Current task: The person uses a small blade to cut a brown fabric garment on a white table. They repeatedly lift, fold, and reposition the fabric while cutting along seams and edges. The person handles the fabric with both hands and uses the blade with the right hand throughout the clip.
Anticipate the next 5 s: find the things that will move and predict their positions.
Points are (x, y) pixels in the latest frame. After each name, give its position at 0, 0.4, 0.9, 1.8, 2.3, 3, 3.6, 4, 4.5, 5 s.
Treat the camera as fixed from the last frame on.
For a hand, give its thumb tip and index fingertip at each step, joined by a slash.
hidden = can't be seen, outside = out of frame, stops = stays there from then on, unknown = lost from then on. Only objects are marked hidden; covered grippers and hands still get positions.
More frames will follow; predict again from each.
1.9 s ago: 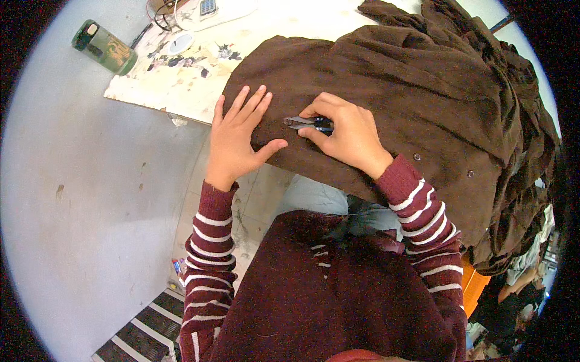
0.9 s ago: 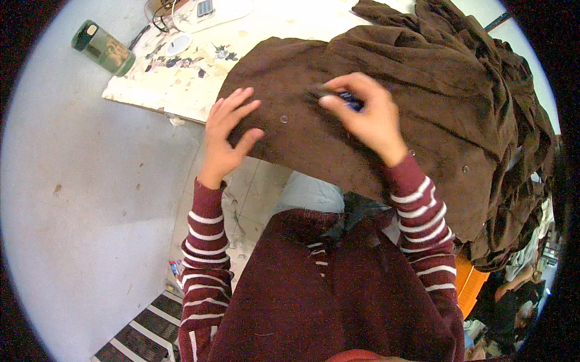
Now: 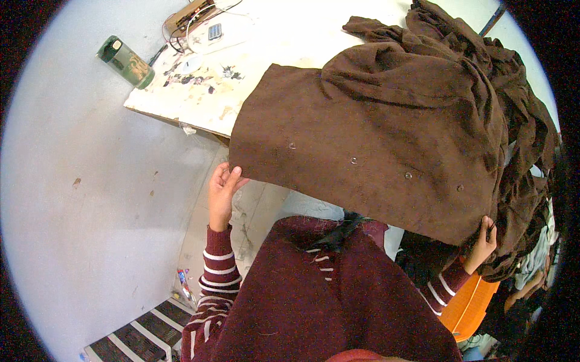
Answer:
small black and blue thread snips: (488, 233) (494, 252) (477, 145) (484, 162) (494, 146) (485, 134) hidden hidden hidden (453, 204)
brown button-up shirt: (379, 140) (390, 155) (386, 136) (379, 109) (381, 120) (378, 116) (379, 6) outside (381, 130) (384, 137)
left hand: (237, 169)/(233, 163) (266, 185)/(250, 162) (295, 200)/(264, 139) (249, 94)/(252, 67) (266, 80)/(267, 81) (308, 65)/(297, 45) unknown
right hand: (486, 218)/(485, 217) (476, 229)/(477, 235) (469, 149)/(467, 104) (462, 156)/(475, 132) (482, 133)/(481, 132) (469, 120)/(468, 114) (424, 21)/outside unknown

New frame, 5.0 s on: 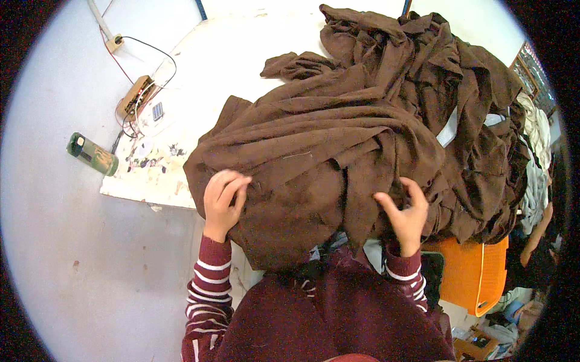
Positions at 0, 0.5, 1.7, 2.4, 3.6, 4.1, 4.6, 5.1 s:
small black and blue thread snips: (407, 199) (457, 184) (355, 140) (326, 183) (345, 147) (317, 143) (331, 152) (277, 175)
brown button-up shirt: (313, 167) (315, 171) (308, 143) (312, 147) (309, 156) (321, 175) (333, 155) (336, 151)
left hand: (246, 188)/(246, 179) (258, 183)/(262, 169) (255, 180)/(268, 153) (255, 174)/(267, 150) (271, 170)/(270, 147) (293, 160)/(293, 151) (288, 164)/(290, 156) (276, 158)/(277, 154)
right hand: (385, 194)/(399, 186) (444, 182)/(447, 170) (332, 146)/(337, 147) (317, 188)/(305, 176) (321, 149)/(323, 152) (300, 139)/(300, 138) (311, 147)/(308, 150) (286, 150)/(285, 143)

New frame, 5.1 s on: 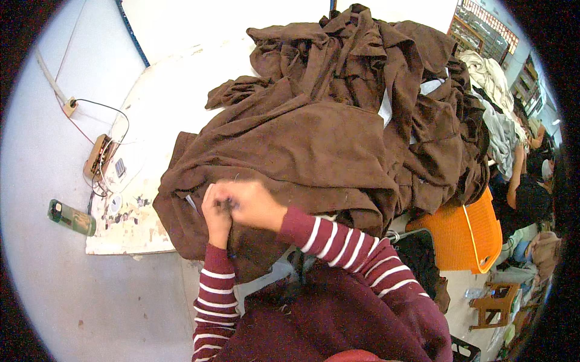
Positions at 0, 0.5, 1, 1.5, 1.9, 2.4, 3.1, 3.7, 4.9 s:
small black and blue thread snips: (227, 204) (375, 206) (458, 203) (424, 217) (404, 229) (499, 158) (490, 56) outside (407, 193)
brown button-up shirt: (276, 167) (276, 172) (283, 176) (295, 174) (292, 178) (298, 173) (251, 118) (233, 106) (278, 169)
left hand: (227, 188)/(226, 185) (232, 191)/(233, 185) (228, 192)/(226, 189) (223, 192)/(221, 191) (224, 191)/(222, 189) (129, 166)/(134, 160) (103, 77)/(100, 82) (65, 43)/(68, 48) (176, 244)/(174, 238)
right hand: (229, 180)/(226, 174) (289, 144)/(288, 147) (452, 193)/(458, 190) (408, 215)/(409, 213) (387, 238)/(394, 228) (485, 145)/(484, 140) (362, 24)/(364, 23) outside (401, 185)/(402, 177)

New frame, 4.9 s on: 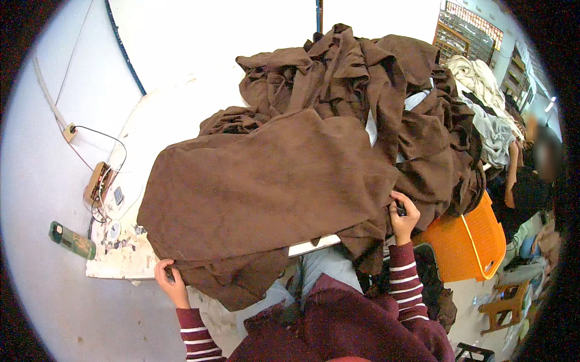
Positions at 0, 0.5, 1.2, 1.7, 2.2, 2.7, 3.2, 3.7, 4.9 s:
small black and blue thread snips: (400, 208) (399, 205) (443, 249) (397, 193) (408, 114) (348, 191) (437, 77) hidden (440, 143)
brown button-up shirt: (267, 195) (271, 193) (278, 223) (276, 215) (258, 194) (236, 214) (277, 181) (257, 142) (273, 217)
left hand: (173, 269)/(171, 263) (171, 263)/(167, 256) (131, 297)/(128, 290) (154, 235)/(150, 235) (121, 191)/(116, 186) (151, 242)/(137, 238) (228, 196)/(184, 176) (129, 92)/(125, 73) (148, 255)/(151, 249)
right hand: (393, 200)/(394, 193) (392, 198)/(394, 189) (429, 247)/(427, 239) (386, 187)/(386, 183) (390, 114)/(393, 100) (326, 191)/(331, 158) (394, 59)/(403, 57) (426, 15)/(429, 4) (434, 145)/(433, 141)

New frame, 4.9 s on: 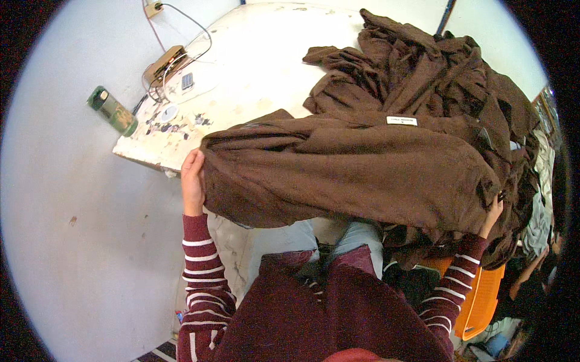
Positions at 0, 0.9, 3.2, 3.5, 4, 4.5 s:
small black and blue thread snips: (500, 196) hidden hidden hidden hidden (411, 195)
brown button-up shirt: (349, 172) (450, 285) hidden hidden hidden hidden
brown button-up shirt: (372, 86) (372, 86) (416, 28) (354, 111) (347, 123) (338, 135)
left hand: (199, 152)/(206, 148) (444, 310)/(449, 307) unknown
right hand: (495, 194)/(495, 191) (482, 315)/(489, 306) unknown

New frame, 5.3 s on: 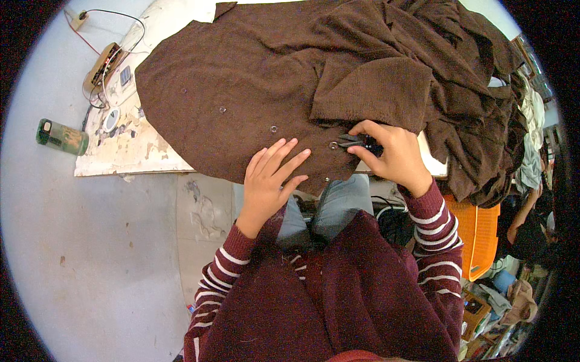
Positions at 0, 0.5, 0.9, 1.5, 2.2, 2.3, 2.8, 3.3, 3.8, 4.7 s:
small black and blue thread snips: (357, 142) (352, 144) (346, 129) (292, 124) (315, 153) (296, 226) (324, 228) (256, 103) (253, 98) (243, 104)
brown button-up shirt: (295, 86) (295, 86) (295, 86) (295, 86) (295, 86) (295, 86) (295, 86) (295, 86) (264, 83) (258, 77)
right hand: (354, 149)/(358, 136) (349, 152)/(349, 140) (332, 138)/(336, 121) (286, 133)/(284, 122) (290, 175)/(284, 154) (294, 243)/(279, 235) (314, 243)/(311, 237) (248, 116)/(244, 94) (243, 110)/(243, 100) (237, 112)/(241, 102)

